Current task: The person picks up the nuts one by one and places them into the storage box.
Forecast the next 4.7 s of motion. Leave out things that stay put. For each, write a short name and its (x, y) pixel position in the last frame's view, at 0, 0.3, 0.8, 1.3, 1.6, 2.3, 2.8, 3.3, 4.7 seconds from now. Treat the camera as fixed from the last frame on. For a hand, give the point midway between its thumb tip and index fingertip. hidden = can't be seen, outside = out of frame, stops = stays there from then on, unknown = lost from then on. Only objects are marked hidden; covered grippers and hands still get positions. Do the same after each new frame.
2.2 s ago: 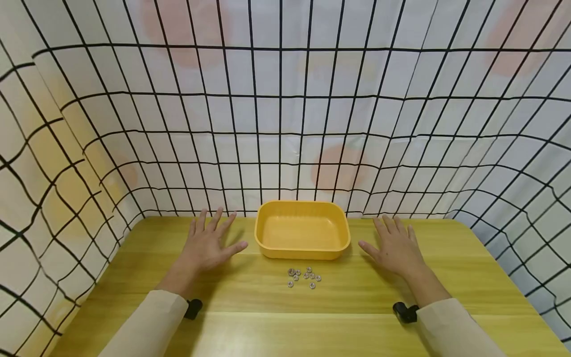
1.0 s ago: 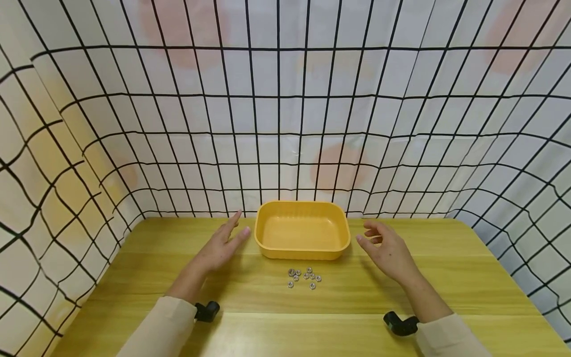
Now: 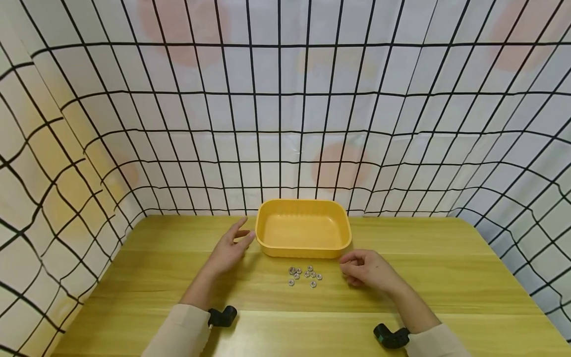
small silver hex nut: (319, 277) (319, 277) (319, 277) (319, 278) (319, 278) (319, 276) (317, 269) (319, 248) (306, 221)
right hand: (342, 264) (331, 272) (321, 278) (320, 279) (319, 279) (320, 279) (320, 271) (322, 252) (309, 224)

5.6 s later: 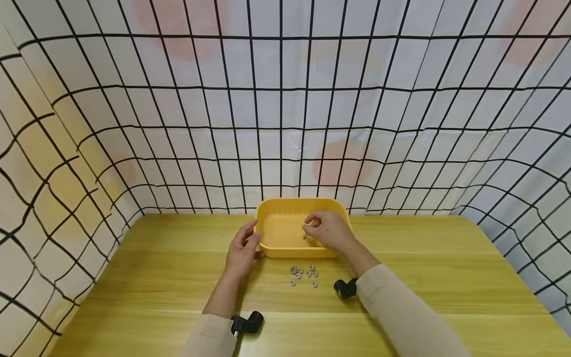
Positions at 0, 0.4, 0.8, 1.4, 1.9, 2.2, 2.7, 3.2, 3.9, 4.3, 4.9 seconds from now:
small silver hex nut: (315, 285) (315, 285) (315, 285) (315, 285) (314, 284) (313, 284) (312, 282) (313, 270) (313, 251) (312, 235) (305, 227)
right hand: (308, 226) (310, 217) (314, 232) (320, 282) (319, 287) (316, 288) (315, 286) (316, 274) (315, 254) (316, 238) (309, 228)

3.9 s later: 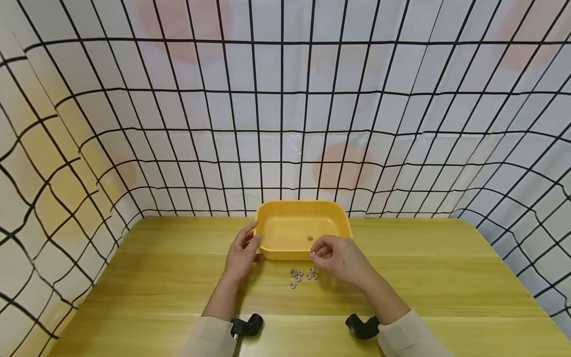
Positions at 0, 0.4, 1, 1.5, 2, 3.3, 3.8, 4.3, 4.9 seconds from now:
small silver hex nut: (313, 253) (312, 237) (305, 229) (301, 224) (301, 225) (311, 226) stops
right hand: (315, 256) (316, 240) (309, 230) (304, 226) (304, 227) (310, 206) (308, 234) (321, 275) (314, 280)

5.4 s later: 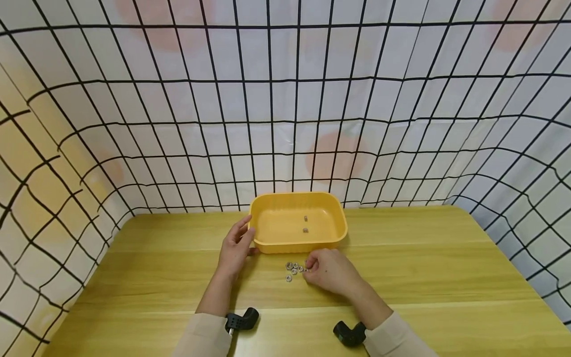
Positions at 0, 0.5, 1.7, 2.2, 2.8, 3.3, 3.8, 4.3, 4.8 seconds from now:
small silver hex nut: (306, 270) (306, 270) (306, 245) (306, 229) (306, 223) (300, 222) stops
right hand: (309, 272) (309, 274) (310, 248) (310, 232) (309, 225) (303, 224) (303, 224) (300, 223) (299, 210)

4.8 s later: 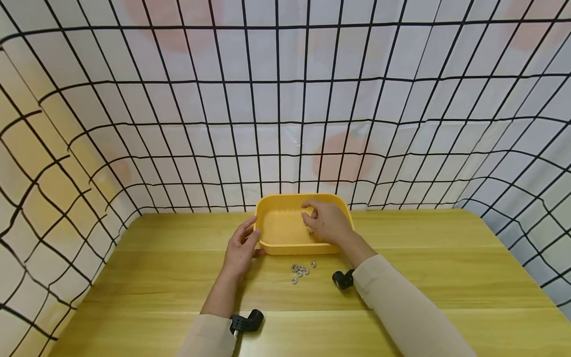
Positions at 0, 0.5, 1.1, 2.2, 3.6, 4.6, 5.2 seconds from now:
small silver hex nut: (313, 264) (313, 264) (313, 264) (313, 264) (312, 272) (308, 238) (303, 224)
right hand: (305, 212) (306, 209) (303, 226) (318, 264) (315, 274) (311, 241) (307, 227)

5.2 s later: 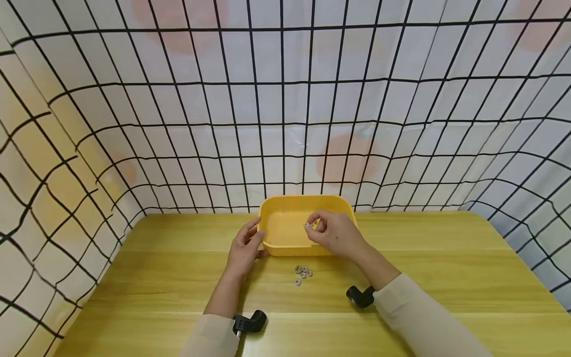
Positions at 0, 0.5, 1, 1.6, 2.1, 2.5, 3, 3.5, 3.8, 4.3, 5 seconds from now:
small silver hex nut: (307, 225) (306, 219) (305, 216) (305, 215) (305, 213) (281, 232) stops
right hand: (311, 228) (310, 221) (308, 218) (308, 217) (308, 215) (309, 213) (311, 210) (314, 218) (312, 238) (321, 268) (312, 276)

